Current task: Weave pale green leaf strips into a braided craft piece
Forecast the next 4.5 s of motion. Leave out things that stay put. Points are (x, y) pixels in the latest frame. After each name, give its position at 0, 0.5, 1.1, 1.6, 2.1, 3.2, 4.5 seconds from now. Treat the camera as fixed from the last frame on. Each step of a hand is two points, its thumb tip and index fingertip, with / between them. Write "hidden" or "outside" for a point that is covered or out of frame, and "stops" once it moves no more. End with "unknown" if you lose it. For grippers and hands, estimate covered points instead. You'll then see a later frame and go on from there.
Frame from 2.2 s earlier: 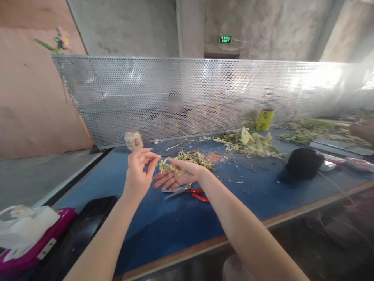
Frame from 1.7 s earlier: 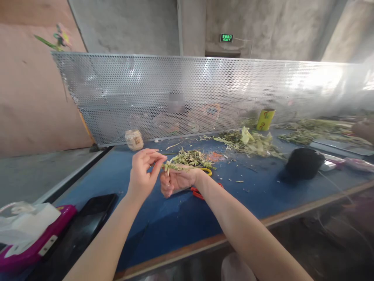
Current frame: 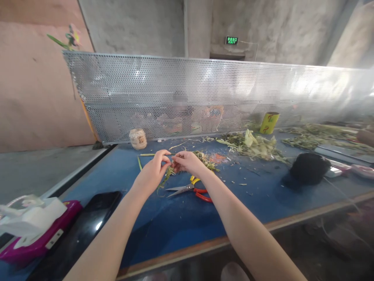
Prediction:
braided pale green leaf piece: (168, 173) (168, 171) (171, 178) (172, 172) (169, 171) (162, 157) (179, 167)
left hand: (169, 164)/(170, 155) (167, 163)/(166, 151) (168, 171)/(166, 160) (173, 182)/(169, 163) (164, 175)/(164, 159) (159, 160)/(156, 146) (180, 170)/(174, 148)
right hand: (169, 157)/(174, 161) (171, 163)/(174, 160) (173, 169)/(174, 167) (183, 166)/(180, 169) (176, 175)/(174, 175) (186, 157)/(184, 158) (182, 165)/(178, 168)

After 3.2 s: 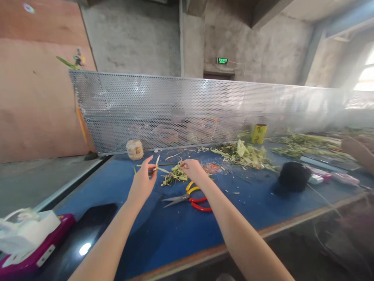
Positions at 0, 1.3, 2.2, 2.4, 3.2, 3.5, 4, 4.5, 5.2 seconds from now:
braided pale green leaf piece: (159, 168) (175, 177) stops
left hand: (156, 171)/(153, 157) (176, 180)/(170, 158) (176, 178)/(164, 157) (175, 177)/(164, 156) (172, 172)/(162, 159) (172, 172)/(162, 160) (171, 173)/(160, 159) stops
right hand: (181, 167)/(180, 168) (178, 175)/(174, 178) (177, 177)/(174, 181) (177, 177)/(175, 180) (170, 180)/(170, 180) (172, 178)/(171, 180) (177, 172)/(174, 175) (175, 176)/(176, 179) (175, 174)/(176, 177)

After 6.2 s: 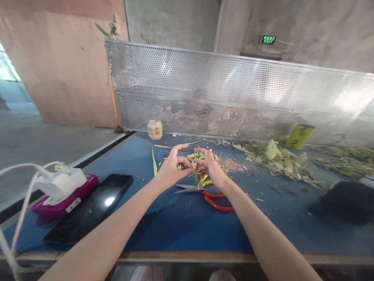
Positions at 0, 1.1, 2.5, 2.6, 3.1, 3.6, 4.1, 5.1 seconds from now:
braided pale green leaf piece: (195, 161) (195, 161) (193, 166) (193, 166) (195, 168) (196, 164) (197, 168) (197, 168)
left hand: (195, 170)/(189, 147) (192, 165)/(185, 143) (191, 165)/(176, 145) (191, 166)/(177, 145) (193, 168)/(183, 142) (193, 167)/(197, 143) (194, 166)/(199, 146) (191, 160)/(187, 138)
right hand: (208, 147)/(194, 151) (200, 158)/(200, 161) (192, 169)/(191, 169) (193, 166)/(191, 169) (194, 164)/(197, 169) (195, 161)/(200, 167) (195, 166)/(195, 169) (196, 159)/(193, 169)

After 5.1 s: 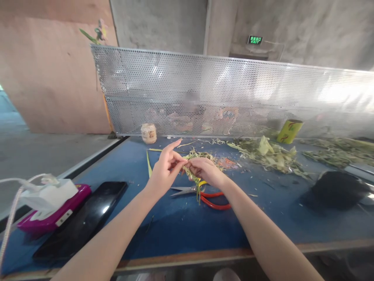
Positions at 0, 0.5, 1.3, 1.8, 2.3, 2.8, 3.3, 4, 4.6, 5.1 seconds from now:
braided pale green leaf piece: (191, 170) (190, 168) (185, 164) (187, 165) (185, 164) stops
left hand: (184, 162)/(179, 141) (185, 163)/(180, 140) (184, 158)/(178, 148) (187, 161)/(184, 150) (187, 164)/(183, 152) (186, 166)/(172, 147) (183, 161)/(170, 146) (179, 161)/(175, 143) (179, 160)/(175, 144) (180, 161)/(178, 145)
right hand: (189, 160)/(187, 171) (185, 168)/(182, 173) (189, 166)/(186, 170) (188, 167)/(188, 175) (189, 168)/(186, 168) (189, 167)/(184, 165) (189, 165)/(186, 161) (186, 162)/(186, 168) (188, 160)/(186, 163) (187, 164)/(190, 172)

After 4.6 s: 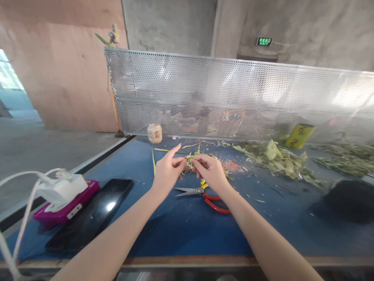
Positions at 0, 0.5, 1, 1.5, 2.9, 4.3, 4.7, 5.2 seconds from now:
left hand: (185, 161)/(182, 144) (186, 162)/(184, 145) (188, 166)/(186, 153) (188, 162)/(185, 151) (190, 161)/(168, 134) (192, 164)/(178, 141) (192, 163)/(174, 139) (192, 163)/(175, 138)
right hand: (194, 161)/(192, 164) (193, 165)/(195, 173) (191, 171)/(191, 176) (194, 165)/(192, 170) (193, 161)/(192, 165) (191, 163)/(193, 160) (193, 163)/(198, 151) (193, 163)/(197, 151)

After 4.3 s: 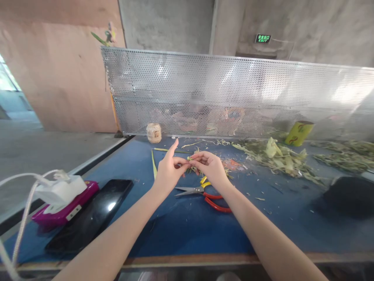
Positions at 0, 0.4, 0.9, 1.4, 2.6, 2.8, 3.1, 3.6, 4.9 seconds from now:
left hand: (191, 163)/(178, 140) (191, 162)/(173, 138) (192, 162)/(174, 137) (193, 164)/(176, 136) (191, 161)/(180, 140) (191, 161)/(178, 138) (190, 161)/(178, 138) (192, 166)/(183, 141) (191, 163)/(174, 148)
right hand: (191, 162)/(193, 159) (192, 162)/(198, 150) (192, 163)/(197, 150) (193, 164)/(195, 153) (194, 165)/(194, 153) (196, 161)/(197, 154) (197, 159)/(201, 153) (194, 161)/(199, 156) (195, 172)/(186, 164)

